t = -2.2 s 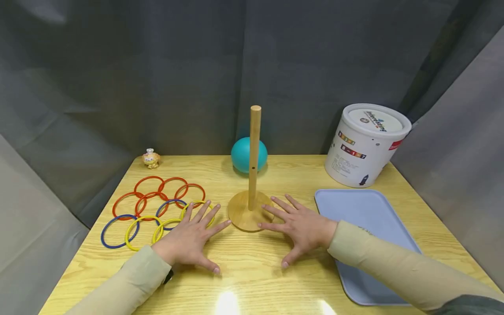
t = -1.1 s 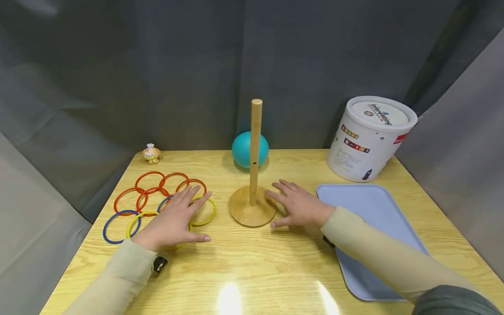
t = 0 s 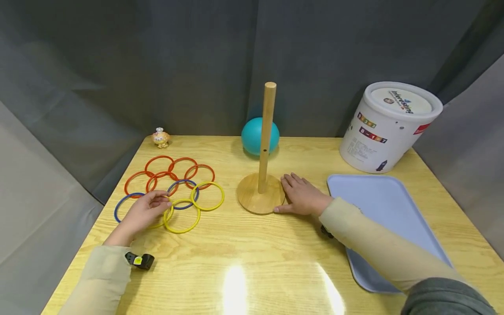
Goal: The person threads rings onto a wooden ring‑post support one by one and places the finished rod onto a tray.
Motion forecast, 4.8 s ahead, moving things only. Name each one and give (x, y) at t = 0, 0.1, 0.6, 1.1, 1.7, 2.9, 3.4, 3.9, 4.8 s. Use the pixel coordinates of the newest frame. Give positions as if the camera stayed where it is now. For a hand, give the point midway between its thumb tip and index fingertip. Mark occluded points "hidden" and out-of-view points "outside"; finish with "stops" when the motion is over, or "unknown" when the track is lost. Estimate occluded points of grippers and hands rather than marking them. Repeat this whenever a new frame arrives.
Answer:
yellow plastic ring: (182, 216) (182, 216) (182, 216) (182, 216) (179, 213) (238, 89) (260, 112) (255, 160) (254, 193)
left hand: (180, 197) (178, 199) (179, 204) (178, 206) (174, 205) (222, 92) (248, 110) (248, 156) (250, 184)

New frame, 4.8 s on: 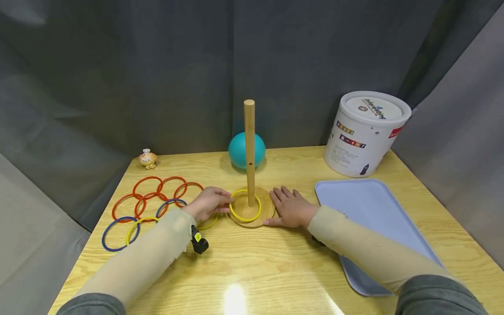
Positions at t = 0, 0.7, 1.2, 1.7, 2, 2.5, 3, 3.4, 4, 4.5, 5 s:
yellow plastic ring: (202, 214) (202, 214) (202, 214) (202, 213) (200, 213) (199, 184) (207, 104) (240, 113) (244, 190) (248, 202) (247, 201)
left hand: (240, 197) (200, 189) (195, 205) (198, 209) (197, 207) (195, 182) (198, 112) (228, 117) (238, 185) (242, 196) (226, 188)

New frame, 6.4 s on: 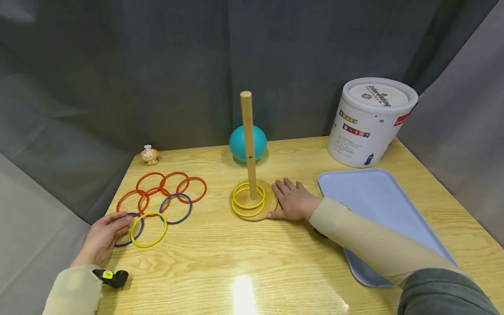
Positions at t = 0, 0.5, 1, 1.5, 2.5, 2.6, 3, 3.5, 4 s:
yellow plastic ring: (149, 229) (150, 231) (149, 231) (147, 213) (190, 133) (196, 119) (237, 95) (247, 140) (250, 188)
left hand: (143, 214) (148, 219) (149, 222) (146, 206) (188, 130) (192, 120) (226, 103) (239, 142) (245, 185)

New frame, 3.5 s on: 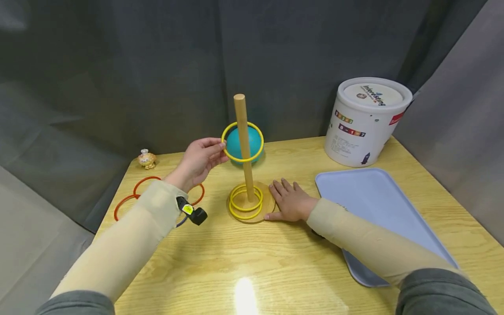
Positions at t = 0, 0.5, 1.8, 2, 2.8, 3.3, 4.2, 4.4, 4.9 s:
yellow plastic ring: (243, 142) (247, 190) (251, 199) stops
blue plastic ring: (122, 234) (122, 234) (122, 234) (122, 234) (122, 234) (125, 233) (128, 166) (138, 146) (155, 112)
left hand: (234, 145) (242, 187) (153, 185) (130, 193) (117, 220) (124, 226) (125, 168) (135, 148) (150, 114)

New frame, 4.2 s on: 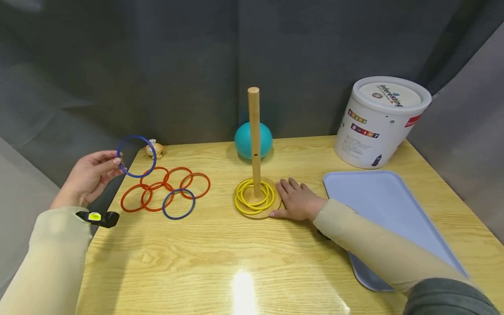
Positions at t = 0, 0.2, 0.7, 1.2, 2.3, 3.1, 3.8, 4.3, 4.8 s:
blue plastic ring: (136, 157) (147, 136) (166, 102) (211, 71) (254, 190) (252, 198) stops
left hand: (133, 158) (144, 138) (161, 104) (199, 75) (248, 182) (205, 169) (176, 188) (181, 194) (181, 195)

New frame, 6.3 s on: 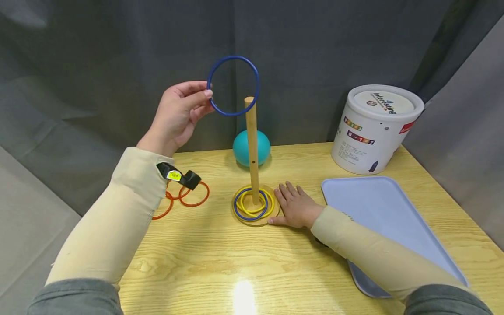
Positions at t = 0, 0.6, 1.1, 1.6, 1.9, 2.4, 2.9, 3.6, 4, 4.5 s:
blue plastic ring: (233, 86) (252, 155) (253, 193) (254, 203) (255, 209) stops
red plastic ring: (194, 193) (194, 193) (194, 193) (194, 193) (194, 193) (194, 193) (194, 193) (194, 192) (192, 170) (205, 121)
left hand: (222, 93) (243, 149) (247, 184) (248, 193) (239, 188) (197, 165) (196, 178) (195, 182) (193, 165) (201, 124)

